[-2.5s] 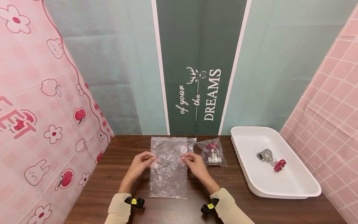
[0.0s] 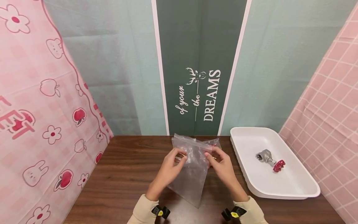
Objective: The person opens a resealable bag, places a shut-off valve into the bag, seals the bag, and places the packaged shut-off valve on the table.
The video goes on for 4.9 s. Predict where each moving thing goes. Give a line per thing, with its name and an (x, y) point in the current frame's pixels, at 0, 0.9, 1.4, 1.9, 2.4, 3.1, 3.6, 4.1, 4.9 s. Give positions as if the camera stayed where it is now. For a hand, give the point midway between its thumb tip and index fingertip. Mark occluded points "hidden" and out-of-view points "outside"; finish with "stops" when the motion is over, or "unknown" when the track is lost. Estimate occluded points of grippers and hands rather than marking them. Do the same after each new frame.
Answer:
clear resealable plastic bag: (191, 170) (187, 172) (188, 174) (186, 174) (187, 166) (189, 162) (188, 164) (186, 167) (186, 168)
left hand: (190, 157) (196, 156) (198, 158) (196, 164) (195, 165) (185, 160) (189, 155) (191, 165) (185, 164)
right hand: (209, 154) (203, 156) (201, 158) (201, 158) (202, 157) (209, 155) (207, 157) (206, 158) (209, 157)

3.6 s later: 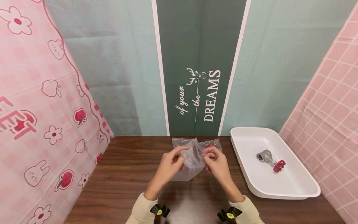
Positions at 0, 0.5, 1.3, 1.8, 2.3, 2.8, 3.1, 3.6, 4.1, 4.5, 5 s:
clear resealable plastic bag: (188, 164) (186, 167) (186, 168) (182, 172) (183, 171) (183, 172) (182, 172) stops
left hand: (189, 155) (191, 165) (185, 164) (186, 163) (187, 164) stops
right hand: (207, 157) (206, 158) (209, 157) (204, 159) (205, 160) (215, 153) (222, 150) (234, 146) (244, 144) (250, 145) (257, 147)

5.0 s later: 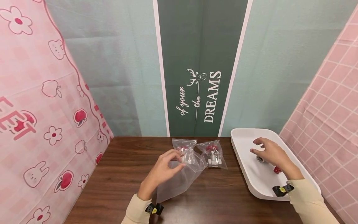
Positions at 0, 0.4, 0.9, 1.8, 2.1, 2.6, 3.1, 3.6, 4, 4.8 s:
right hand: (257, 149) (263, 150) (268, 151) (273, 155) unknown

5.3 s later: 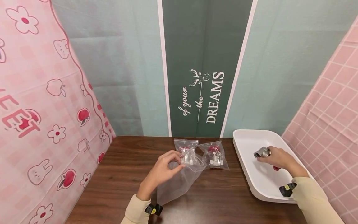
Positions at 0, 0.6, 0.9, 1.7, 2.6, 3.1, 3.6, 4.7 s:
clear resealable plastic bag: (181, 175) (181, 175) (181, 175) (181, 177) (182, 177) (184, 179) (186, 180) (185, 182)
metal shut-off valve with red handwheel: (268, 157) (265, 154) (263, 153) (255, 150) (244, 151) (237, 154) (226, 158) (214, 166)
left hand: (186, 168) (186, 169) (186, 168) (187, 170) (189, 170) (192, 171) (195, 172) (198, 173)
right hand: (268, 159) (263, 156) (261, 155) (253, 154) (243, 156) (235, 157) (226, 160) (214, 170)

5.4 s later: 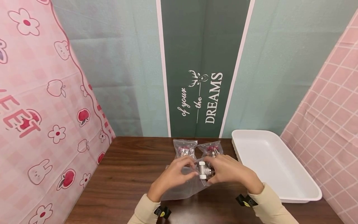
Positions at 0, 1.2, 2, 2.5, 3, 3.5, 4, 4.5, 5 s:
clear resealable plastic bag: (183, 181) (183, 184) (183, 187) (183, 187) (183, 187) (184, 186) (183, 187) (184, 188) (186, 190)
metal shut-off valve with red handwheel: (209, 170) (200, 177) (195, 182) (194, 182) (194, 181) (192, 179) (190, 182) stops
left hand: (199, 175) (202, 178) (201, 179) (201, 179) (200, 179) (197, 178) (195, 179) (195, 177) (195, 162)
right hand: (209, 175) (210, 178) (204, 182) (203, 183) (200, 180) (201, 175) (201, 178) (198, 182) (200, 181)

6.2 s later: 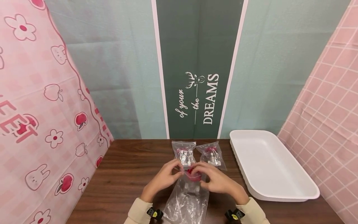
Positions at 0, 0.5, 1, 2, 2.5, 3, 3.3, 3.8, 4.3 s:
clear resealable plastic bag: (188, 198) (188, 199) (187, 197) (189, 193) (190, 190) (190, 186) (190, 185) (191, 176) (191, 170)
metal shut-off valve with red handwheel: (192, 183) (191, 183) (189, 183) (190, 184) (191, 188) (191, 194) (192, 197) (192, 187) (192, 179)
left hand: (187, 174) (186, 175) (184, 174) (182, 170) (180, 167) (178, 164) (178, 162) (178, 160) (179, 157)
right hand: (201, 182) (202, 179) (205, 179) (208, 170) (208, 166) (209, 162) (210, 161) (212, 157) (213, 156)

